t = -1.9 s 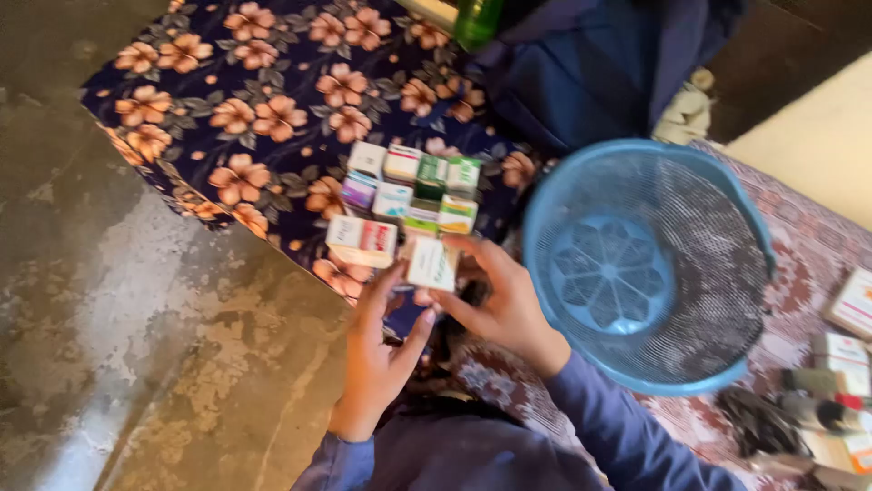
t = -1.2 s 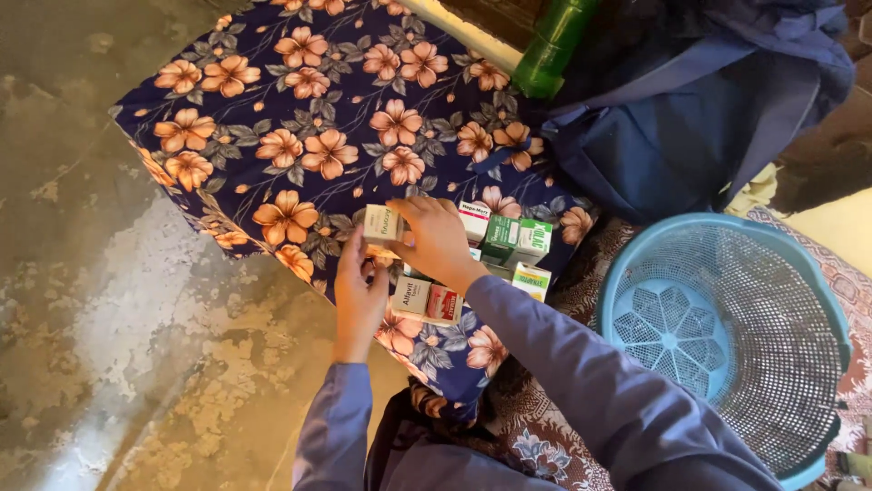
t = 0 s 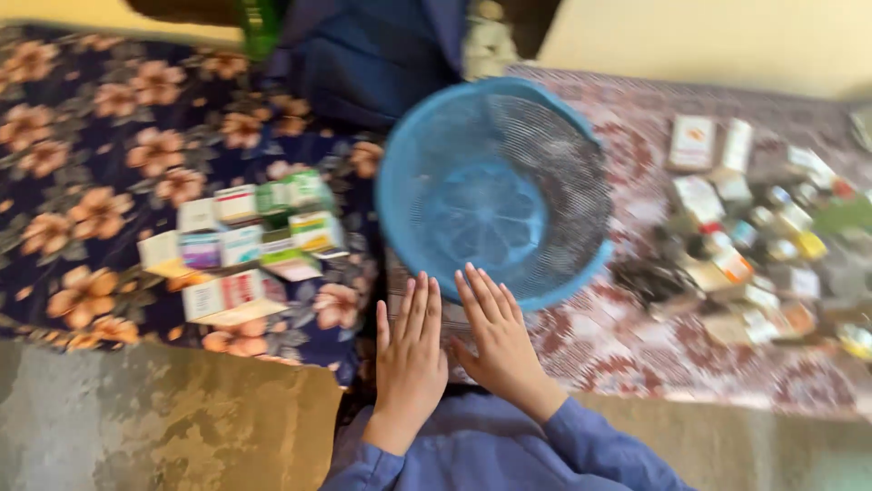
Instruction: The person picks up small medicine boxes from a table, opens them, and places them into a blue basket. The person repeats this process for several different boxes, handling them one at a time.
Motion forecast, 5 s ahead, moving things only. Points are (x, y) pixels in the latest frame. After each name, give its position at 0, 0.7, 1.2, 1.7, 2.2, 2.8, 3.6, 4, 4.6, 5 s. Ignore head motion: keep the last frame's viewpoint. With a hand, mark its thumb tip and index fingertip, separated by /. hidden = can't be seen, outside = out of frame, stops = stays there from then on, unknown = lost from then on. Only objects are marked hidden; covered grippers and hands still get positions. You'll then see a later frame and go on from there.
light green medicine box with white top: (842, 215) (842, 215) (842, 215) (842, 215) (842, 215) (841, 198) (756, 260) (602, 341) (566, 326) (558, 324)
dark brown cloth: (651, 281) (651, 281) (651, 281) (651, 281) (651, 281) (651, 281) (651, 281) (651, 281) (591, 286) (565, 305)
left hand: (434, 343)/(431, 282) (644, 369)/(662, 304) (691, 352)/(720, 292) (766, 309)/(795, 254) (828, 251)/(840, 188) (834, 228)/(840, 180) (750, 278)/(746, 237) (591, 324)/(585, 302) (573, 373)/(544, 284) (572, 369)/(547, 287)
right hand: (454, 344)/(462, 275) (651, 370)/(697, 316) (694, 359)/(753, 314) (772, 313)/(818, 264) (842, 235)/outside (834, 214)/(856, 177) (768, 274)/(766, 239) (613, 316)/(606, 298) (597, 307)/(589, 285) (564, 322)/(567, 298)

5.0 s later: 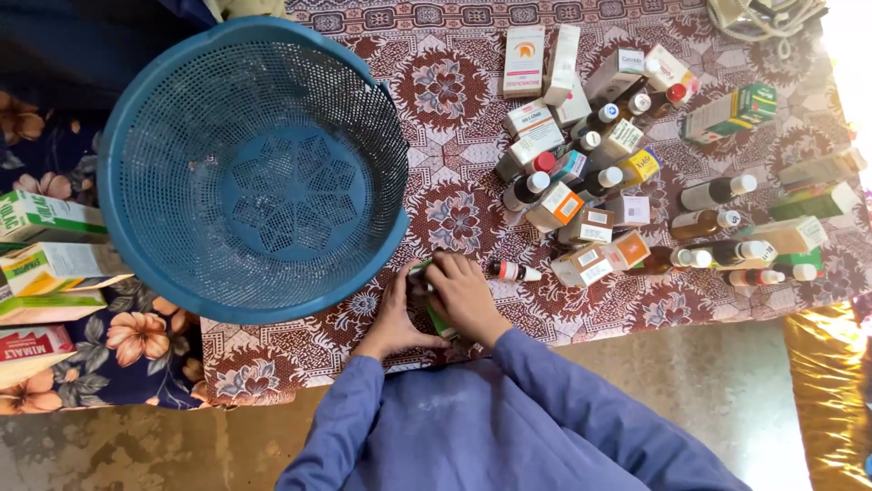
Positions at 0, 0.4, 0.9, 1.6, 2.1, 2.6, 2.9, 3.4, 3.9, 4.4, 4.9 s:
dark brown cloth: (425, 282) (446, 287) (451, 272) (443, 294) (484, 298) (474, 317) (460, 284) (467, 289) (469, 299) (475, 306) (474, 307)
left hand: (446, 345)/(415, 259) (446, 343)/(414, 258) (446, 345)/(414, 259) (446, 343)/(410, 257) (462, 333)/(425, 243) (457, 345)/(415, 260) (461, 345)/(415, 261) (456, 342)/(417, 260) stops
right hand: (430, 298)/(429, 273) (451, 300)/(440, 279) (448, 305)/(432, 291) (446, 314)/(430, 305) (485, 303)/(475, 281) (479, 329)/(460, 318) (458, 296)/(443, 285) (468, 306)/(453, 297) (474, 319)/(456, 311) (482, 334)/(460, 329) (482, 342)/(462, 333)

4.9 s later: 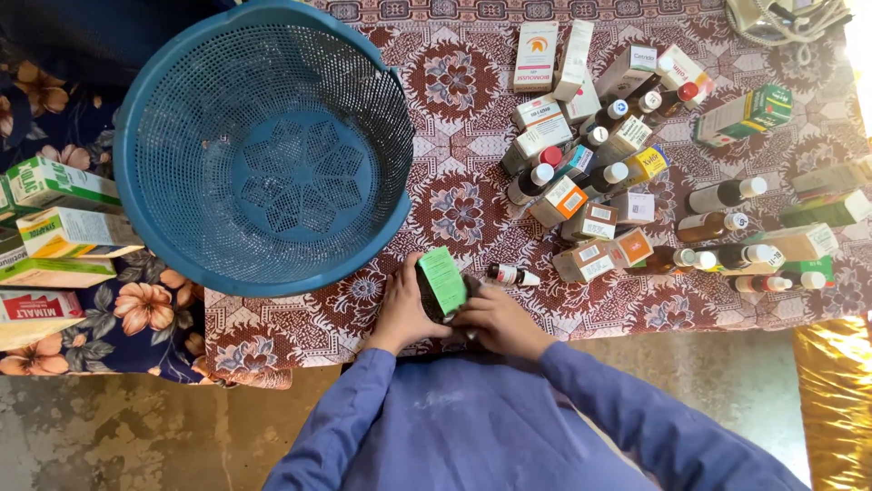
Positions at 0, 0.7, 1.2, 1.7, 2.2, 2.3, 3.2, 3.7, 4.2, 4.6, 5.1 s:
light green medicine box with white top: (440, 282) (444, 287) (444, 286) (443, 283) (456, 290) (456, 291) (417, 297) (412, 292) (409, 291) (408, 290) (413, 300)
dark brown cloth: (470, 297) (464, 265) (470, 278) (468, 292) (476, 299) (478, 300) (413, 265) (421, 280) (435, 298) (425, 300) (410, 274)
left hand: (449, 330)/(417, 252) (453, 333)/(418, 250) (455, 332)/(419, 249) (456, 330)/(419, 249) (469, 325)/(433, 237) (466, 327)/(434, 241) (432, 336)/(384, 255) (428, 337)/(377, 252) (429, 335)/(377, 255) (430, 335)/(377, 254) (431, 342)/(381, 258)
right hand: (476, 333)/(457, 322) (461, 289)/(448, 276) (470, 304)/(455, 293) (478, 319)/(457, 310) (475, 307)/(466, 286) (476, 307)/(467, 288) (420, 273)/(411, 259) (420, 291)/(407, 278) (444, 305)/(425, 297) (434, 307)/(417, 298) (409, 282)/(397, 269)

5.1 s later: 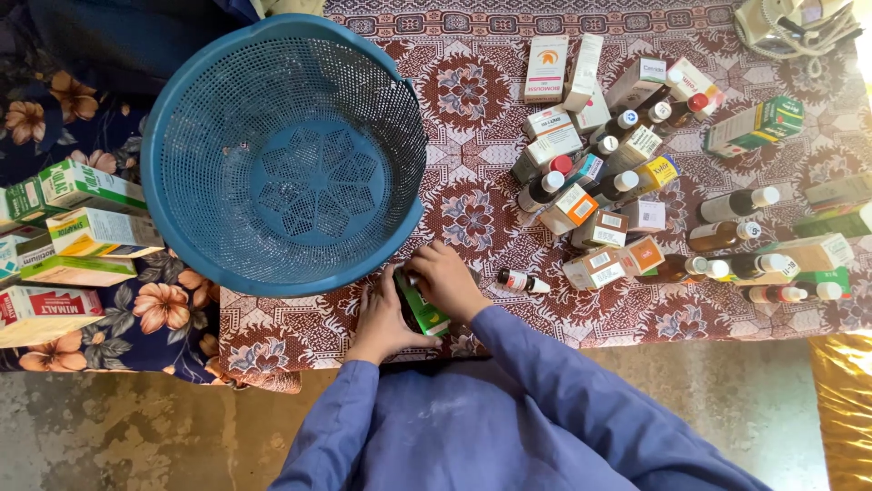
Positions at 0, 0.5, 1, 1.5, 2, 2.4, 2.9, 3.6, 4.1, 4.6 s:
light green medicine box with white top: (422, 303) (424, 299) (441, 313) (430, 313) (282, 343) (118, 375) outside outside outside outside
dark brown cloth: (420, 277) (451, 289) stops
left hand: (439, 345)/(391, 261) (440, 344)/(391, 263) (447, 353)/(428, 295) (422, 350)/(402, 311) (295, 369)/(274, 331) (118, 364)/(149, 346) outside outside outside (99, 394)/(53, 338)
right hand: (419, 284)/(407, 272) (457, 303)/(437, 286) (446, 333)/(440, 267) (440, 340)/(422, 295) (274, 377)/(253, 333) (76, 422)/(49, 368) outside outside outside (116, 391)/(68, 328)

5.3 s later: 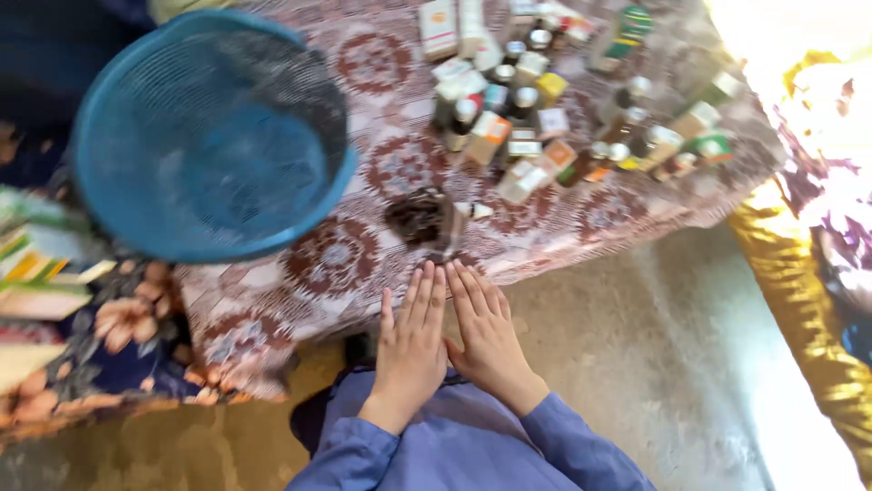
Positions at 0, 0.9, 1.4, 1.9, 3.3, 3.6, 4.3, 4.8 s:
dark green medicine box with yellow stripe: (623, 37) (623, 37) (623, 37) (623, 37) (662, 41) (633, 84) (447, 238) (389, 271)
dark brown cloth: (422, 220) (422, 220) (422, 220) (422, 220) (422, 220) (422, 220) (422, 220) (403, 233)
left hand: (437, 333)/(436, 272) (520, 231)/(542, 169) (552, 184)/(573, 125) (627, 113)/(625, 55) (652, 72)/(652, 14) (630, 128)/(623, 63) (471, 283)/(420, 202) (412, 315)/(356, 245)
right hand: (444, 338)/(451, 269) (525, 237)/(545, 180) (559, 188)/(579, 128) (631, 116)/(650, 65) (663, 57)/(671, 15) (644, 98)/(645, 56) (444, 216)/(447, 203) (414, 259)/(397, 223)

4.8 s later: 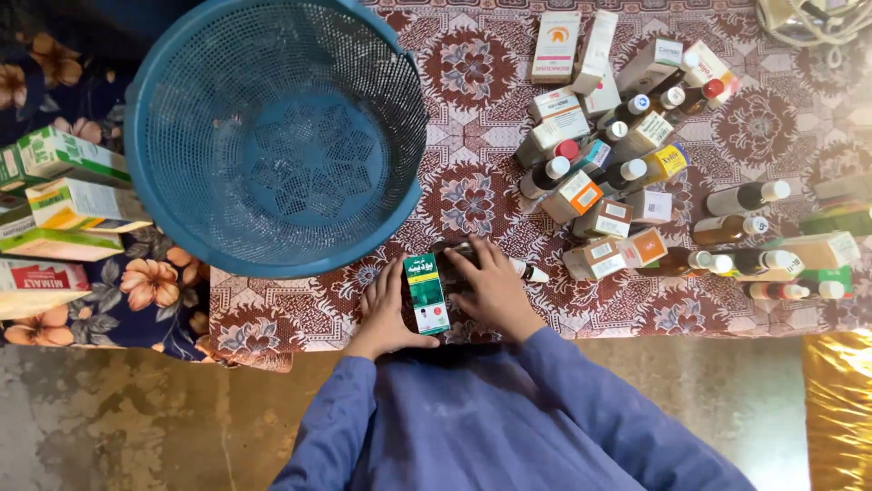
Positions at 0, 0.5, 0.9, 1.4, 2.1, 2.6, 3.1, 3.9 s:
dark brown cloth: (454, 259) (424, 269) (435, 294) (434, 304) (416, 268) (432, 296) (430, 314) (417, 255)
right hand: (456, 296)/(451, 253) (438, 283)/(420, 257) (445, 300)/(424, 287) (440, 311)/(426, 300) (430, 280)/(410, 266) (441, 303)/(420, 293) (444, 326)/(426, 315) (435, 271)/(413, 255)

